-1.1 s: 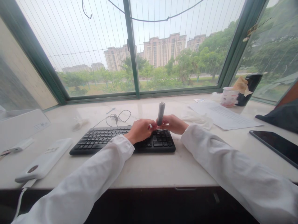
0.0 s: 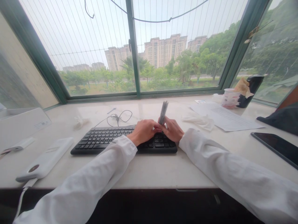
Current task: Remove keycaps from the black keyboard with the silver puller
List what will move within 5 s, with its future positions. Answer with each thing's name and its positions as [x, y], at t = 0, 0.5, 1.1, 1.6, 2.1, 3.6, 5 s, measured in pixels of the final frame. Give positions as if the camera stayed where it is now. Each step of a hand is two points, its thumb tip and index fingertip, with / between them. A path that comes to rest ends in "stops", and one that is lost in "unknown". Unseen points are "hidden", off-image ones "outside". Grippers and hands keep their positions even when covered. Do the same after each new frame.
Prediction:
silver keycap puller: [163, 113] [163, 109] [171, 102] [178, 114] [173, 118] [175, 119] [169, 112]
left hand: [160, 130]/[160, 130] [157, 127]/[156, 131] [164, 135]/[160, 131] [157, 124]/[158, 121] [158, 124]/[156, 121] [157, 124]/[156, 120] [151, 124]/[151, 127]
right hand: [156, 124]/[159, 124] [160, 119]/[162, 120] [165, 111]/[167, 115] [164, 114]/[167, 112] [159, 119]/[163, 116] [161, 120]/[168, 114] [163, 116]/[167, 111]

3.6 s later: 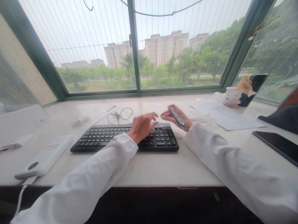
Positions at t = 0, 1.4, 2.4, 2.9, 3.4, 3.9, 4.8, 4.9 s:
silver keycap puller: [177, 118] [170, 110] [161, 111] [162, 112] [162, 110] [164, 109] [156, 104] [157, 105]
left hand: [158, 122]/[158, 118] [153, 122]/[152, 125] [153, 122]/[152, 124] [153, 123]/[152, 124] [153, 122]/[152, 124] [154, 122]/[153, 125] [149, 124]/[151, 125] [149, 124]/[151, 125]
right hand: [163, 119]/[170, 112] [164, 115]/[168, 109] [158, 114]/[160, 109] [162, 113]/[162, 108] [161, 112]/[162, 107] [161, 112]/[165, 107] [155, 108]/[157, 104] unknown

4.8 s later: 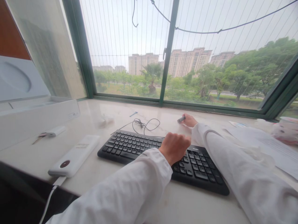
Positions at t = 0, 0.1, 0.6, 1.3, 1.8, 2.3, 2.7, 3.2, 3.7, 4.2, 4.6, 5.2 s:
silver keycap puller: [182, 119] [183, 119] [195, 123] [189, 120] [185, 119] [183, 119] [182, 119] [182, 118] [182, 119] [183, 119] [186, 116] [221, 117]
left hand: [182, 143]/[183, 145] [182, 144]/[183, 145] [180, 141]/[182, 143] [181, 140]/[180, 143] [182, 141]/[182, 144] [182, 141]/[182, 144] [183, 142]/[183, 144] [182, 142]/[183, 145] [183, 142]/[183, 144] [182, 142]/[183, 145] [182, 141]/[182, 144] [181, 137]/[178, 139]

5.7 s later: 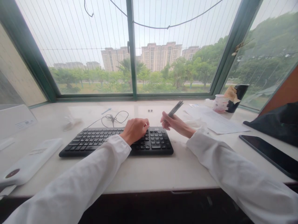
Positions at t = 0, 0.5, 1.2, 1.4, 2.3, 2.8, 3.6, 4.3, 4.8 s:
silver keycap puller: [175, 110] [169, 114] [166, 114] [164, 114] [159, 116] [159, 114] [159, 114] [162, 114] [168, 110]
left hand: [148, 126]/[147, 127] [163, 138]/[158, 128] [163, 139]/[157, 130] [162, 138]/[157, 130] [161, 137]/[156, 132] [161, 137]/[158, 130] [161, 136]/[157, 130] [160, 136]/[157, 130] [158, 132]/[158, 130]
right hand: [163, 112]/[162, 123] [158, 122]/[163, 128] [158, 125]/[160, 128] [158, 127]/[160, 129] [155, 128]/[158, 130] [156, 126]/[161, 129] [155, 126]/[159, 129] [157, 124]/[163, 129] [160, 117]/[163, 124]

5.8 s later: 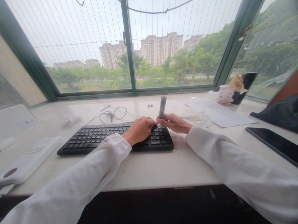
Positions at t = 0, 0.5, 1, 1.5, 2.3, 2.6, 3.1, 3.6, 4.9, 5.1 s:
silver keycap puller: [162, 108] [159, 109] [159, 108] [159, 108] [169, 101] [164, 105] [161, 107] [160, 108] [161, 110] [161, 111]
left hand: [152, 125]/[157, 125] [152, 125]/[156, 127] [152, 125]/[156, 125] [152, 125]/[157, 125] [154, 124]/[157, 126] [155, 125]/[159, 126] [153, 125]/[161, 125] [157, 126]/[159, 127] stops
right hand: [157, 121]/[158, 124] [156, 121]/[160, 124] [156, 120]/[161, 124] [154, 120]/[161, 123] [162, 110]/[167, 118] [159, 115]/[165, 122] [157, 118]/[162, 122] [157, 120]/[158, 122] stops

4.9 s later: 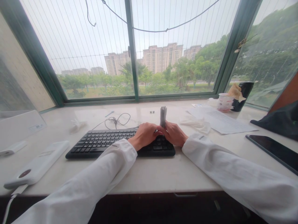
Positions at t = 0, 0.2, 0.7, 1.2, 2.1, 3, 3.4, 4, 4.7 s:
silver keycap puller: [163, 117] [163, 118] [175, 104] [174, 117] [173, 129] [169, 116] [162, 108] [160, 110] [160, 110]
black keycap: hidden hidden hidden [160, 128] [158, 126] [159, 118] [158, 115] [157, 112] [157, 112]
left hand: [161, 133]/[161, 132] [161, 133]/[161, 132] [161, 131]/[161, 132] [160, 130]/[159, 128] [157, 128]/[156, 126] [155, 129]/[152, 129] [154, 130]/[150, 132] stops
right hand: [159, 127]/[161, 128] [159, 127]/[161, 128] [166, 113]/[168, 118] [165, 120]/[165, 119] [159, 128]/[167, 121] [158, 119]/[166, 114] [156, 113]/[161, 107] [157, 113]/[160, 108] [157, 113]/[159, 108]

